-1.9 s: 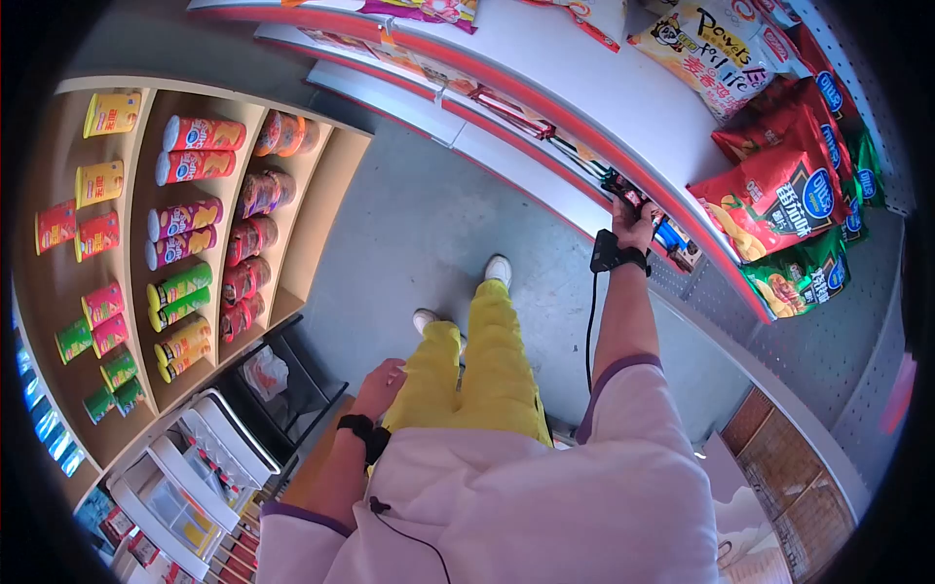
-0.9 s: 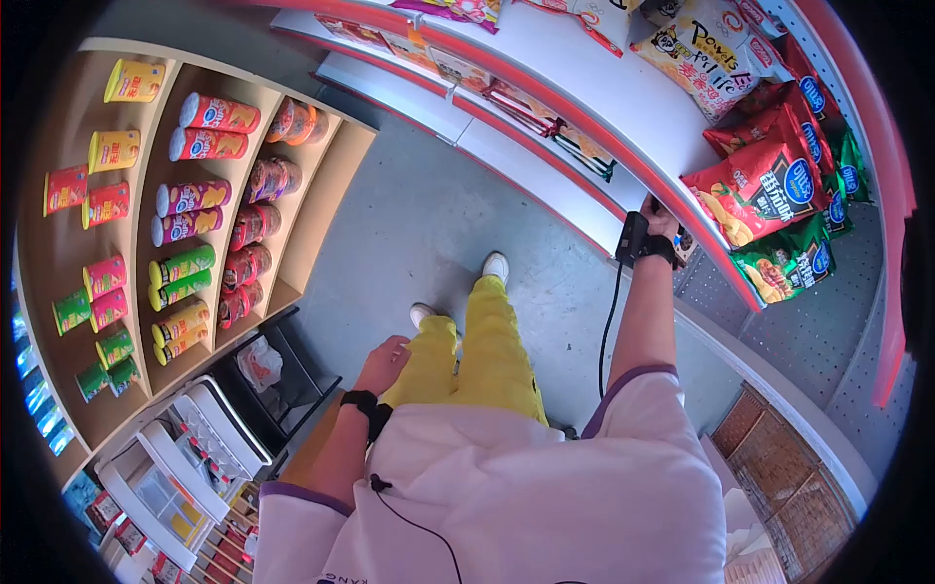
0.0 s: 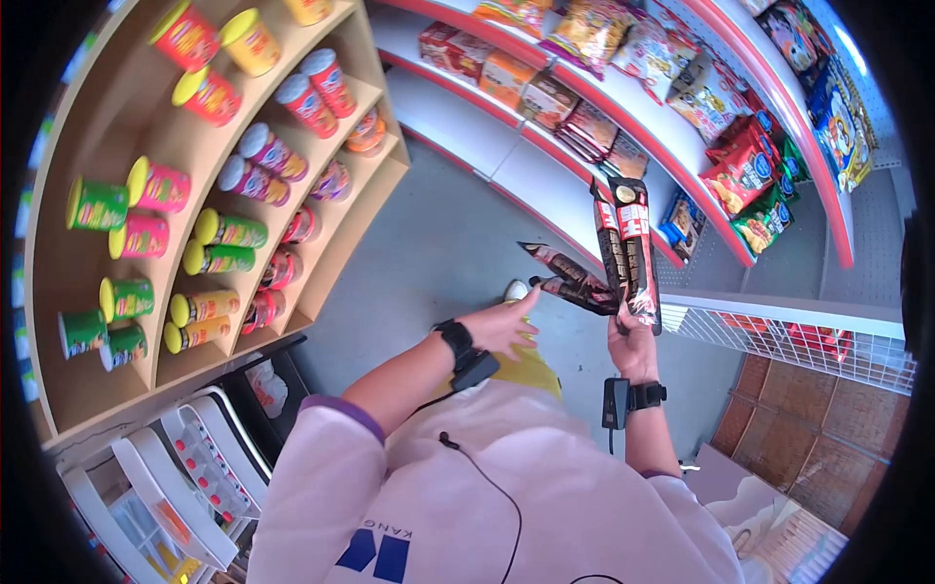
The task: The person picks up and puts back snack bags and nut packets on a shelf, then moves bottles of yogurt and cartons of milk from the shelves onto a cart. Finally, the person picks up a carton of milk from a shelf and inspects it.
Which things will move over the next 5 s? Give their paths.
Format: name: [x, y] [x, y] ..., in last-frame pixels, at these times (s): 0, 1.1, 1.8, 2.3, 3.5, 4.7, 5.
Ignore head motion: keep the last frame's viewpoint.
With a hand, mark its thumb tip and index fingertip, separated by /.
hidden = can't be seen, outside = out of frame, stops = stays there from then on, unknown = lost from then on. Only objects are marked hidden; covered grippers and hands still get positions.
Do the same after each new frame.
bunch of black meat snack packs: [621, 255] outside outside outside outside outside outside
right hand: [623, 307]/[626, 297] outside outside outside unknown

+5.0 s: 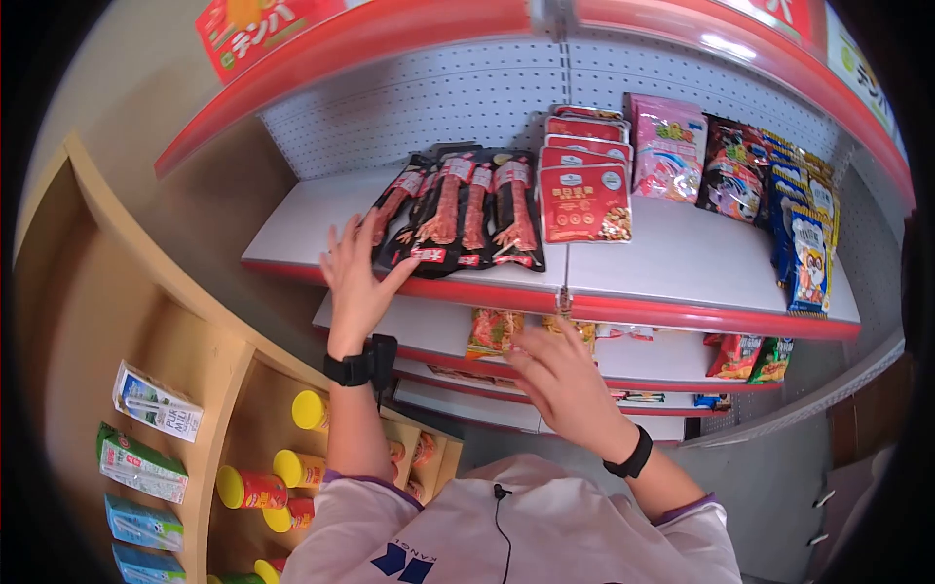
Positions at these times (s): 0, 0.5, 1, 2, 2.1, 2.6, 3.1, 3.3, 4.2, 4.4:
blue cookie box: [706, 400] [706, 400] [706, 400] [706, 400] [706, 400] [706, 400] [700, 398] [699, 400] [674, 392] [674, 392]
left hand: [413, 262]/[371, 213] [404, 250]/[350, 220] [502, 460]/[493, 439] outside outside outside outside outside outside outside
right hand: [527, 382]/[516, 358] [624, 461]/[621, 448] [648, 515]/[651, 515] [660, 577]/[660, 580] [662, 565]/[660, 566] [711, 432]/[718, 422] [692, 394]/[710, 377] [694, 389]/[712, 371] [690, 395]/[702, 372] [683, 403]/[693, 378]

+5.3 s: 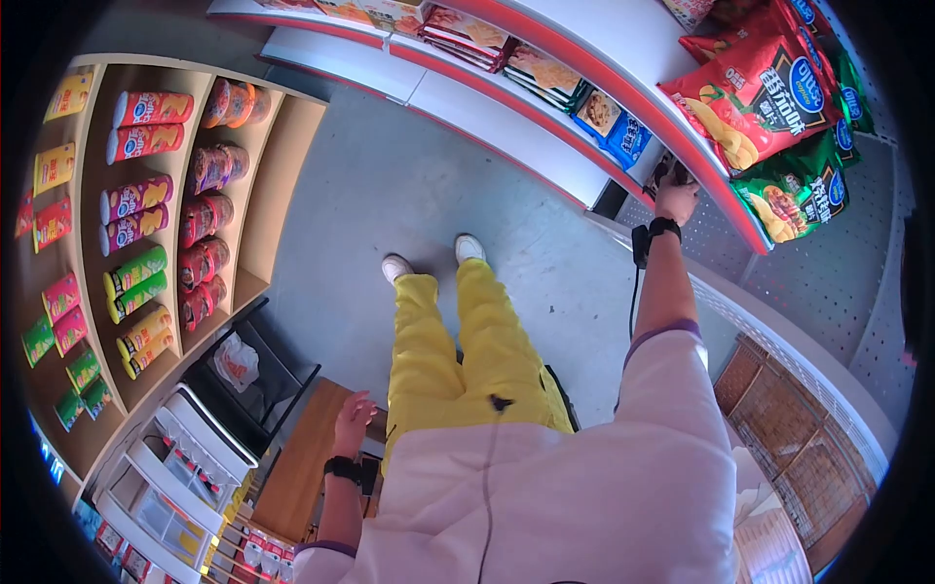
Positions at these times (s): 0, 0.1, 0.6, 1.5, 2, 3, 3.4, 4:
brown cookie box: [665, 175] [668, 173] [649, 159] [658, 172] stops
left hand: [367, 406]/[368, 394] [368, 404]/[369, 393] [368, 401]/[370, 390] [371, 400]/[371, 387] [337, 380]/[336, 366] [218, 261]/[220, 258] [249, 297]/[255, 286] unknown
right hand: [660, 173]/[694, 183] [660, 163]/[686, 168] [647, 165]/[673, 166] [636, 197]/[669, 179] [507, 283]/[507, 277] [386, 366]/[393, 362] [414, 369]/[413, 369] [388, 366]/[390, 364]

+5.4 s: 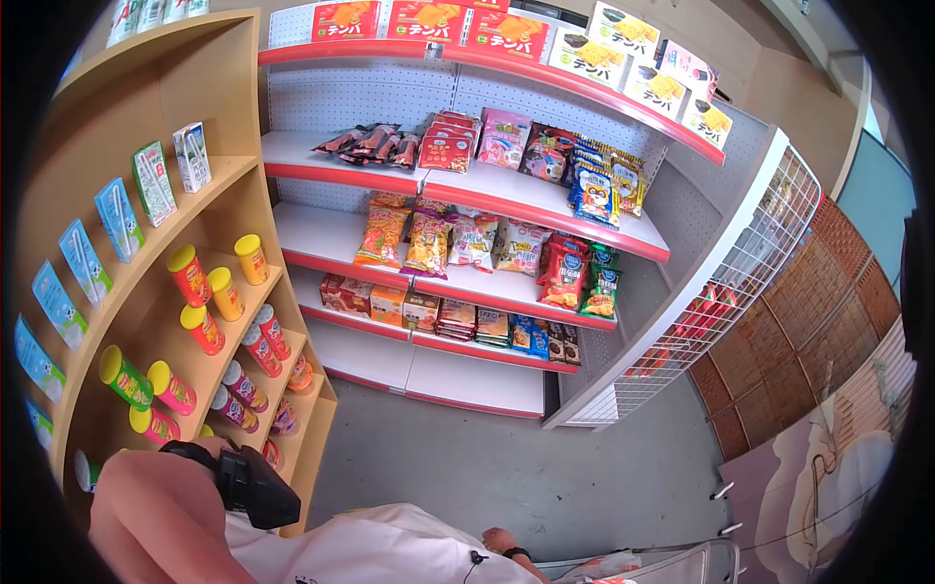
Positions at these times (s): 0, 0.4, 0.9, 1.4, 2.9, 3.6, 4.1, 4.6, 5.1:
black and red snack bags: [548, 153] [548, 153] [548, 153] [548, 153] [548, 153] [548, 153] [548, 156] [549, 156] [562, 133]
blue raccoon noodle packets: [595, 194] [595, 194] [595, 194] [595, 194] [595, 194] [605, 167] [597, 163] [601, 155] [601, 145]
right hand: [480, 537]/[482, 540] [478, 541]/[479, 541] [496, 463]/[492, 463] [557, 306]/[554, 304] [622, 188]/[625, 189] [614, 192]/[617, 194] [614, 189]/[617, 192] stops

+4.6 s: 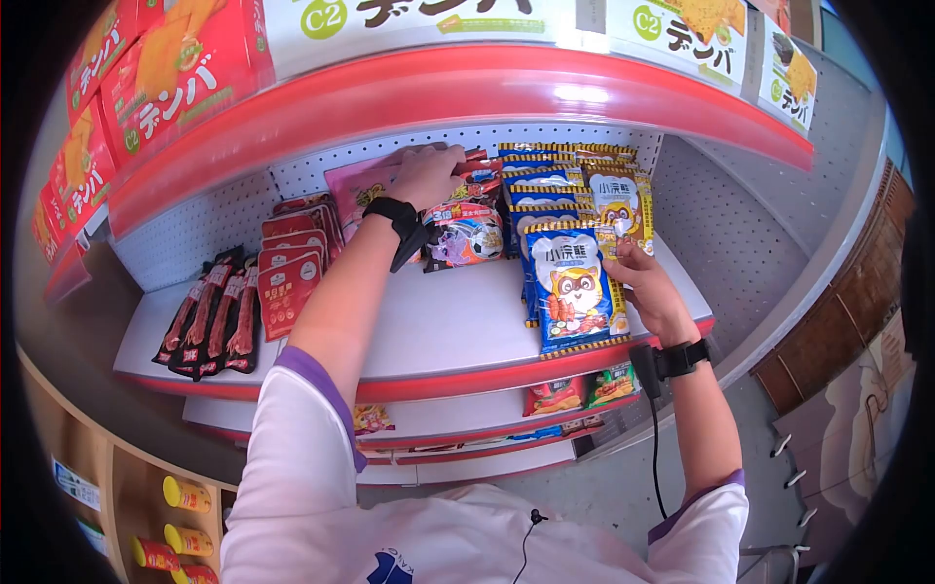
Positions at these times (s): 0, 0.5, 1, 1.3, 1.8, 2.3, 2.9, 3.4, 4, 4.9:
black and red snack bags: [465, 216] [458, 201] [361, 304] [333, 326] [447, 276] [469, 259] [480, 257] [478, 264] [472, 247] [472, 247]
blue raccoon noodle packets: [573, 286] [574, 285] [521, 240] [468, 220] [453, 176] [456, 168] stops
left hand: [458, 179]/[455, 164] [440, 160]/[440, 146] [324, 266]/[316, 248] [294, 298]/[287, 282] [431, 231]/[432, 213] [463, 216]/[462, 197] [455, 212]/[456, 184] [460, 290]/[420, 234] [441, 432]/[439, 351] outside
right hand: [607, 260]/[609, 251] [605, 249]/[606, 241] [560, 193]/[548, 182] [490, 176]/[484, 176] [487, 175]/[508, 137] [574, 189]/[576, 167] [571, 230]/[570, 210] [515, 326]/[501, 282] [568, 434]/[557, 402] [586, 528]/[591, 528]

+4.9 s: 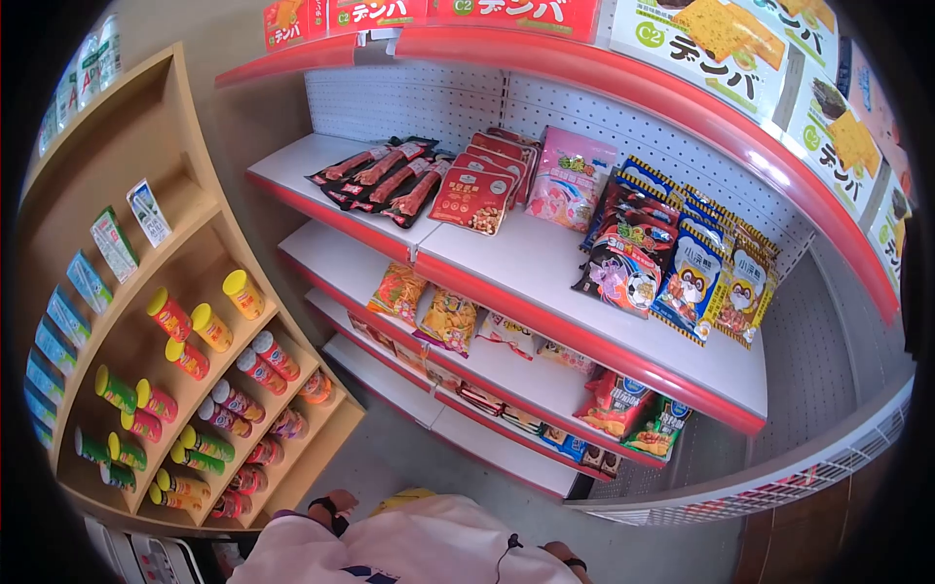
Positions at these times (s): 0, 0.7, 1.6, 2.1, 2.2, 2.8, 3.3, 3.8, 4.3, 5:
red nut packets: [472, 197] [472, 197] [473, 198] [473, 210] [470, 208] [548, 262] [632, 169] [568, 152] [567, 186] hidden
pink snack bags: [571, 180] [571, 180] [571, 180] [571, 180] [571, 180] [571, 182] [547, 181] [465, 213] [479, 206] [548, 225]
left hand: [356, 500]/[349, 509] [313, 464]/[312, 468] [408, 255]/[418, 237] [422, 189]/[431, 179] [433, 168]/[440, 161] [563, 140]/[559, 124] [538, 150]/[540, 145] [442, 175]/[443, 167] [460, 164]/[462, 159] [548, 185]/[553, 163]
right hand: [536, 552]/[539, 555] [442, 502]/[448, 504] [499, 186]/[517, 178] [499, 187]/[508, 183] [498, 181]/[503, 179] [616, 259]/[626, 253] [702, 188]/[711, 181] [616, 132]/[620, 122] [596, 170]/[604, 166] [620, 148]/[626, 141]

